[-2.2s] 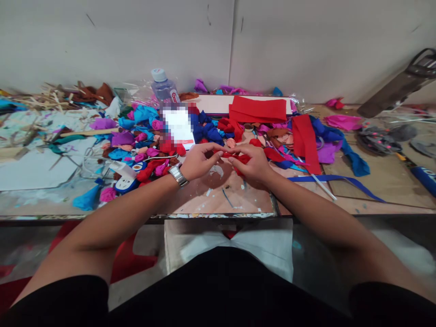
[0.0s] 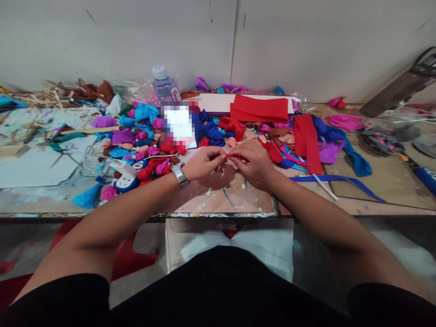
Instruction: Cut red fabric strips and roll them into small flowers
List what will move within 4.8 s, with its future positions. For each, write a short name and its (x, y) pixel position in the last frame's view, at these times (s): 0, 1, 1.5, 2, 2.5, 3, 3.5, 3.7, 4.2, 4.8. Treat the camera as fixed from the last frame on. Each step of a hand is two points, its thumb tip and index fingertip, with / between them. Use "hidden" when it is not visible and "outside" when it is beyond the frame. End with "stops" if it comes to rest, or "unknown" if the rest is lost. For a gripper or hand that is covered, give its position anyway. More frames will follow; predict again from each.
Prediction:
left hand: (231, 156)/(225, 165) (228, 159)/(225, 163) (228, 160)/(225, 165) (233, 160)/(228, 168) (231, 156)/(228, 161) (226, 158)/(227, 156) (230, 153)/(229, 166) (232, 158)/(228, 165) (230, 157)/(228, 158) (232, 159)/(227, 164)

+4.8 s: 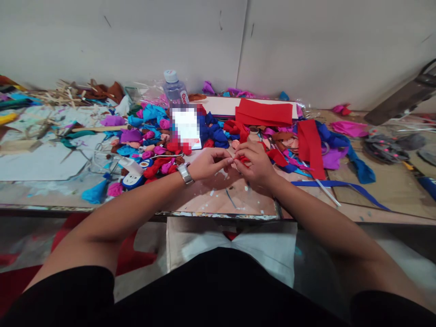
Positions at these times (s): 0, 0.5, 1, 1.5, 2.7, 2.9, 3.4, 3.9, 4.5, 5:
left hand: (237, 161)/(232, 166) (233, 164)/(235, 162) (233, 160)/(233, 158) (234, 160)/(235, 158) (233, 158)/(234, 157) (233, 158)/(234, 156) (234, 157)/(234, 157) (234, 158)/(234, 159) stops

